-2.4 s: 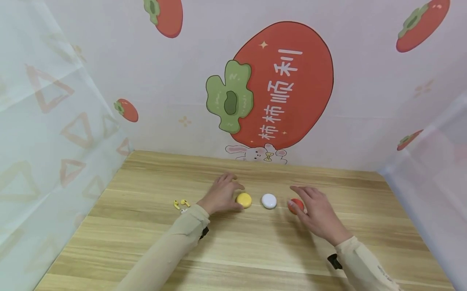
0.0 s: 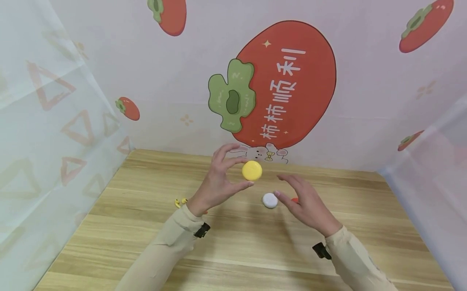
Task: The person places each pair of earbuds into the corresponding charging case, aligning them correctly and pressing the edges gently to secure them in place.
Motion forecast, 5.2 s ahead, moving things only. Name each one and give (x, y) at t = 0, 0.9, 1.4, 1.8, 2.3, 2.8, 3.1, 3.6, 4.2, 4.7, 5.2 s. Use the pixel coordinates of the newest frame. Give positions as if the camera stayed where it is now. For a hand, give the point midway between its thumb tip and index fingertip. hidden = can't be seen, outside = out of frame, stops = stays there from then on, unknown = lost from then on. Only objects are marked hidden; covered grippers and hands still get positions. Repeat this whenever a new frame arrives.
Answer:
yellow earbud charging case: (252, 171) (258, 169) (261, 171) (264, 170) (266, 171) (263, 174) stops
right hand: (277, 186) (263, 176) (262, 176) (264, 178) (267, 179) (265, 181) stops

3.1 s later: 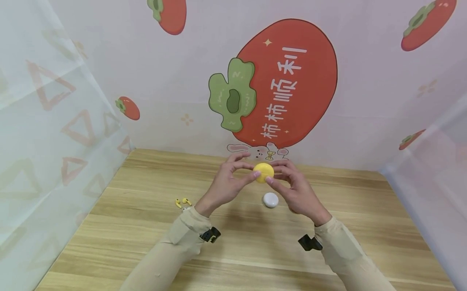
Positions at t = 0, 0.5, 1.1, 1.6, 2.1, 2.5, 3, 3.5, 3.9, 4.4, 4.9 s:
yellow earbud charging case: (263, 172) (263, 172) (264, 172) (264, 175) (262, 175) (262, 175) (262, 176) (263, 176) (266, 177) (269, 178) (270, 179)
left hand: (259, 173) (259, 173) (261, 174) (262, 172) (259, 168) (259, 169) (258, 169) (233, 167) (202, 181) (188, 193) (185, 200)
right hand: (266, 179) (265, 179) (266, 179) (266, 180) (264, 181) (264, 182) (263, 183) (265, 184) (269, 185) (272, 186) (273, 187)

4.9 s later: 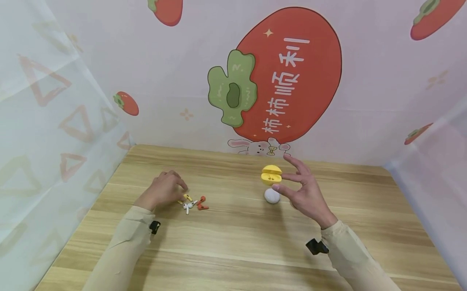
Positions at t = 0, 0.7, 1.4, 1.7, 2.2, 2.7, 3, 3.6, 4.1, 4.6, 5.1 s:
yellow earbud charging case: (271, 175) (270, 176) (268, 176) (268, 176) (268, 176) (266, 176) (266, 176) stops
yellow earbud: (188, 197) (186, 198) (200, 185) (206, 184) (214, 176) (224, 171) (229, 169) (247, 170) (255, 175) stops
left hand: (185, 196) (186, 199) (201, 187) (207, 185) (216, 178) (224, 173) (230, 169) (248, 168) (257, 171) stops
right hand: (274, 183) (273, 185) (272, 185) (271, 184) (270, 184) (269, 184) (269, 183) (266, 182) stops

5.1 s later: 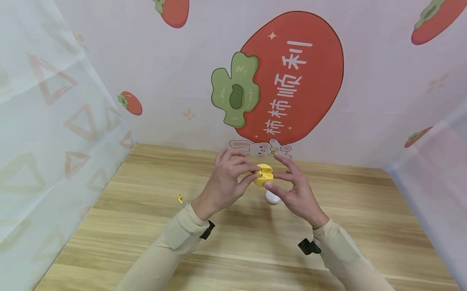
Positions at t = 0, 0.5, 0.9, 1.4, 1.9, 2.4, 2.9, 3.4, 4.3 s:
yellow earbud: (180, 199) (180, 199) (180, 199) (180, 199) (180, 199) (180, 199) (180, 199) (180, 199) (198, 182)
left hand: (259, 174) (257, 175) (255, 175) (227, 167) (199, 177) (184, 188) (179, 197) (178, 197) (198, 185)

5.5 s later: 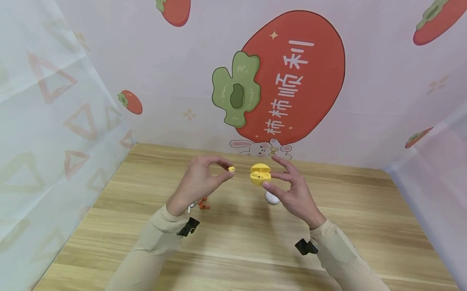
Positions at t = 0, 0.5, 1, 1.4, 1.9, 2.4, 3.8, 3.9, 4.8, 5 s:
yellow earbud: (231, 169) (246, 170) (256, 170) (260, 171) (262, 174) stops
left hand: (233, 172) (249, 172) (259, 173) (262, 174) (263, 176) (264, 177) (263, 179) (263, 178) (252, 169) (248, 165)

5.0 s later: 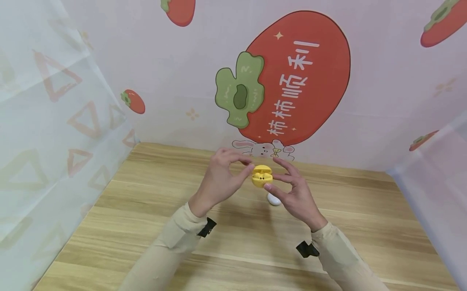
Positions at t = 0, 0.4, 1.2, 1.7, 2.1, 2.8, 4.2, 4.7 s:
yellow earbud charging case: (262, 176) (263, 177) (261, 178) (261, 180) (261, 180) (262, 181) (260, 180) (253, 189)
left hand: (254, 167) (254, 166) (257, 168) (259, 173) (259, 174) (261, 177) (262, 182) (255, 191)

